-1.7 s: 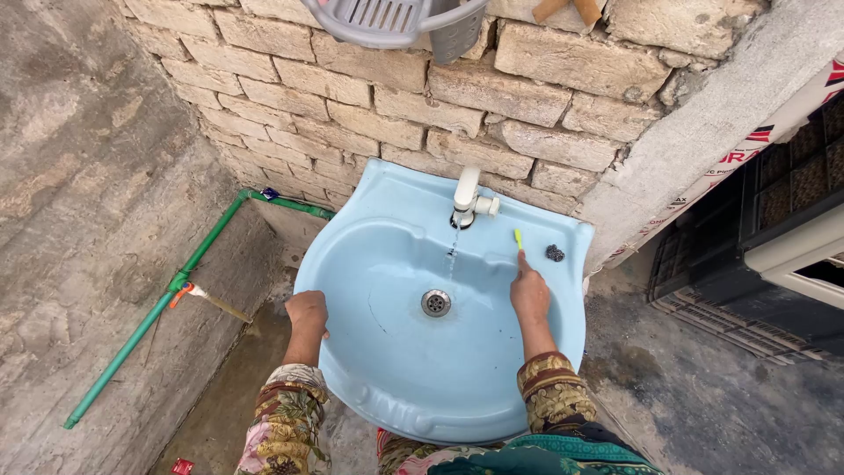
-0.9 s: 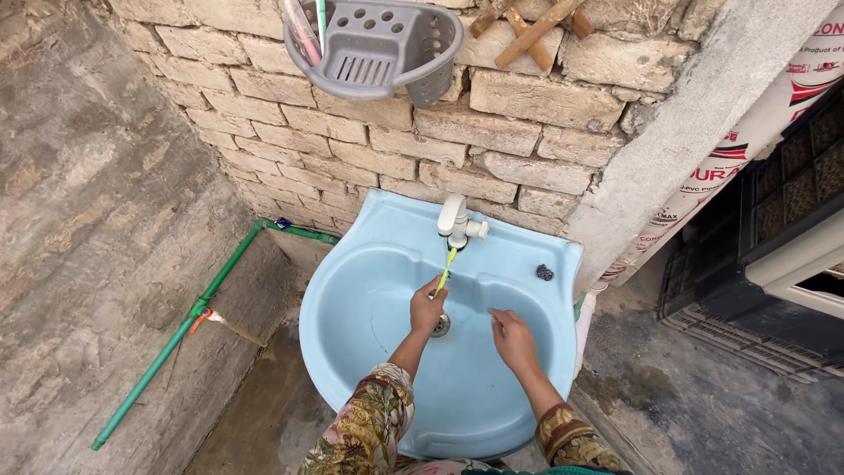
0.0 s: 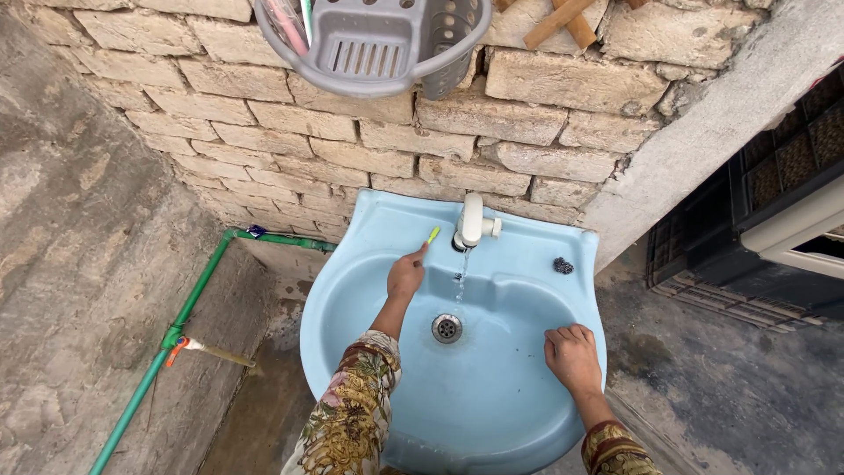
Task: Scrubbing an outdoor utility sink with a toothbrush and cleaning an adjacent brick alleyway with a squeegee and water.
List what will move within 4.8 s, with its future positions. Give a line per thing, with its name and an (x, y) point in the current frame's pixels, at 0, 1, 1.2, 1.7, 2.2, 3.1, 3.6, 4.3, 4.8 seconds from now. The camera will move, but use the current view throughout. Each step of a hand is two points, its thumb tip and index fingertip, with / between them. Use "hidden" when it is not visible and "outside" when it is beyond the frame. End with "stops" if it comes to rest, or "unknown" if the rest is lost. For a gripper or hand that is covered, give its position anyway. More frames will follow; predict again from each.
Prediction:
yellow-green toothbrush: (429, 243) (412, 231) (369, 241) (337, 270) (340, 272) (426, 257) (456, 271) (454, 267) (426, 245)
left hand: (414, 261)/(420, 244) (406, 248)/(409, 236) (370, 266)/(368, 243) (336, 294)/(338, 277) (339, 301)/(340, 279) (412, 283)/(420, 262) (439, 295)/(448, 275) (443, 293)/(453, 274) (410, 266)/(417, 249)

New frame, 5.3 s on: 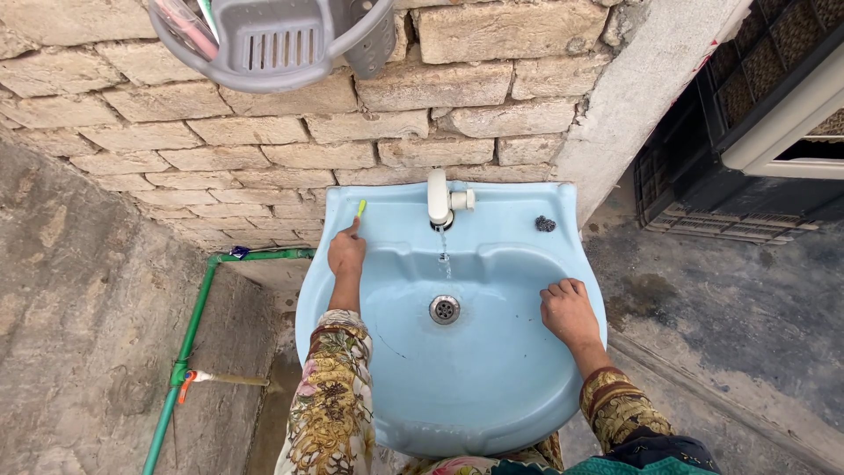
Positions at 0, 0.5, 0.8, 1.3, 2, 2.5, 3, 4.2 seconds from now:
yellow-green toothbrush: (359, 215) (362, 215) (390, 214) (346, 204) (330, 196) (392, 200) (408, 209) (363, 259)
left hand: (357, 235)/(358, 221) (356, 236)/(360, 218) (373, 235)/(389, 217) (347, 232)/(345, 210) (335, 222)/(334, 200) (383, 221)/(385, 203) (410, 210)/(419, 197) (356, 280)/(360, 260)
right hand: (547, 303)/(547, 298) (547, 301)/(547, 297) (546, 302)/(547, 298) (547, 303)/(546, 298) (548, 302)/(547, 298) (546, 303)/(546, 297) (545, 304)/(545, 300) (465, 184)/(473, 174)

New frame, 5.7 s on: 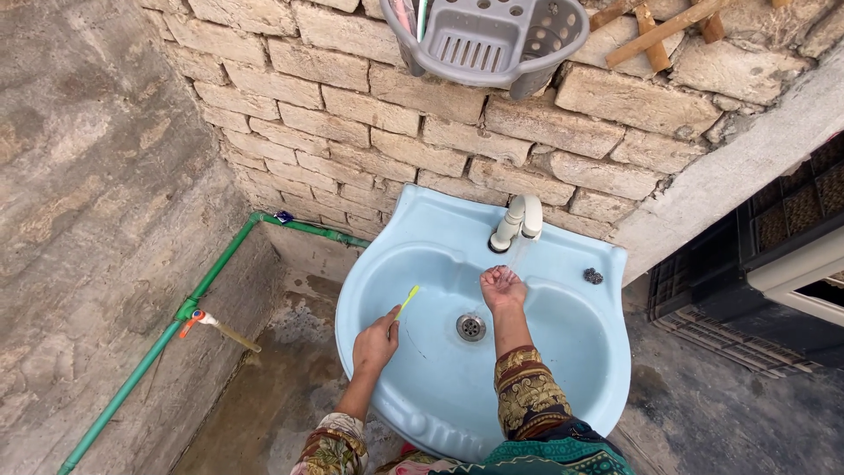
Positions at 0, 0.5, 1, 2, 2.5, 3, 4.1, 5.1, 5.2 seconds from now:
yellow-green toothbrush: (406, 302) (405, 303) (402, 302) (407, 302) (407, 301) (409, 326) (405, 290) (328, 302) (329, 306)
left hand: (396, 323)/(398, 305) (395, 323)/(397, 305) (394, 322)/(396, 305) (399, 323)/(401, 306) (399, 324)/(401, 306) (406, 338)/(407, 328) (397, 309)/(396, 295) (336, 323)/(329, 311) (337, 327)/(330, 314)
right hand: (509, 270)/(507, 271) (510, 259)/(505, 253) (495, 237)/(482, 226) (403, 233)/(401, 219) (387, 220)/(396, 210) (379, 272)/(377, 247) (513, 273)/(507, 270) (427, 394)/(421, 374) (457, 357)/(456, 345)

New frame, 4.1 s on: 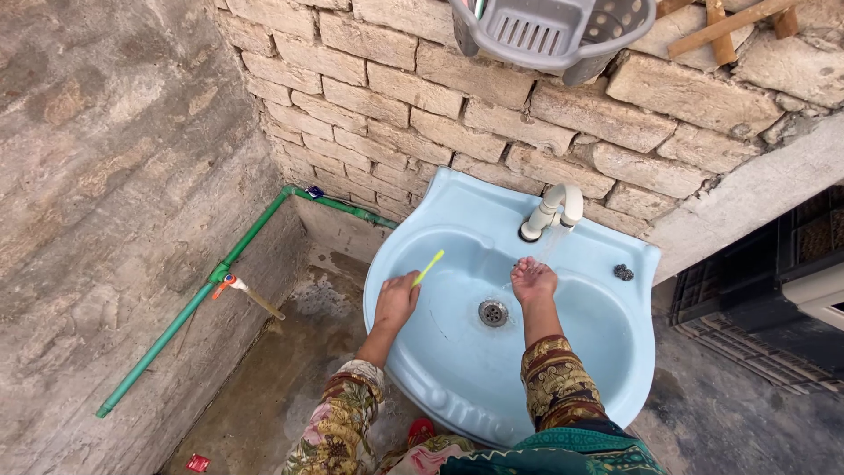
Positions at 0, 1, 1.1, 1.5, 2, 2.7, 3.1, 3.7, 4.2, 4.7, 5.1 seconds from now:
yellow-green toothbrush: (427, 268) (353, 272) (354, 276) (364, 293) (366, 292) (368, 306) (371, 321) (405, 339) (459, 308) (450, 310) (449, 310)
left hand: (418, 286)/(418, 272) (360, 293)/(353, 280) (361, 296)/(354, 284) (369, 312)/(363, 300) (372, 314)/(367, 301) (375, 327)/(368, 315) (380, 342)/(371, 328) (415, 363)/(402, 349) (463, 326)/(453, 306) (451, 324)/(444, 306) (452, 325)/(445, 308)
right hand: (536, 260)/(531, 257) (442, 370)/(437, 351) (473, 337)/(472, 326) (537, 253)/(536, 252) (521, 254)/(516, 252) (422, 335)/(422, 332) (479, 414)/(481, 380) (508, 261)/(498, 266) (532, 321)/(533, 333) (528, 247)/(517, 251) (548, 294)/(555, 302)

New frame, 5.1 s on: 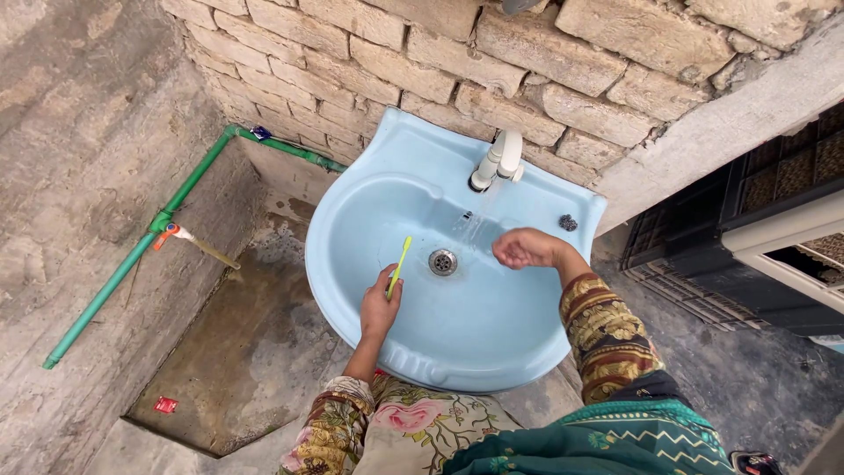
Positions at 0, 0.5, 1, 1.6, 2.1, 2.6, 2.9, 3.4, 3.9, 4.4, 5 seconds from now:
dark steel wool scrubber: (567, 223) (567, 223) (567, 223) (567, 223) (567, 223) (567, 223) (567, 223) (567, 223) (556, 186) hidden hidden
right hand: (498, 249)/(503, 258) (531, 300)/(534, 285) (456, 194)/(438, 196) (465, 193)/(464, 194) (482, 200)/(475, 195) (498, 194)/(497, 177) (482, 194)/(480, 187) (532, 198)/(528, 188) (548, 187)/(550, 170) outside (475, 206)/(472, 205)

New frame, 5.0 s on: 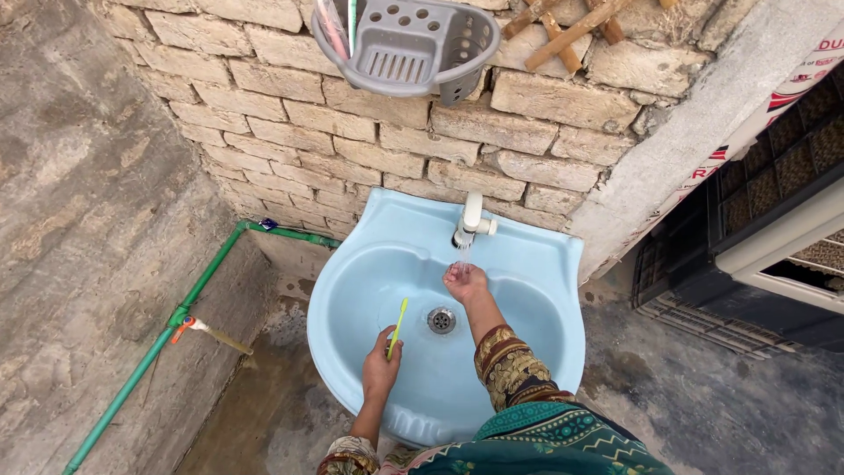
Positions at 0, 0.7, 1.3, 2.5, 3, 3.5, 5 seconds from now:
yellow-green toothbrush: (397, 327) (396, 330) (395, 329) (396, 328) (395, 329) (405, 330) (473, 261)
left hand: (400, 343)/(392, 326) (398, 345)/(391, 328) (397, 343)/(391, 327) (398, 342)/(392, 326) (398, 342)/(390, 326) (407, 342)/(399, 327) (468, 273)/(471, 260)
right hand: (463, 263)/(460, 263) (456, 252)/(456, 255) (540, 330)/(534, 299) (483, 288)/(475, 294) (480, 260)/(484, 270) (461, 307)/(454, 305) (488, 232)/(493, 211)

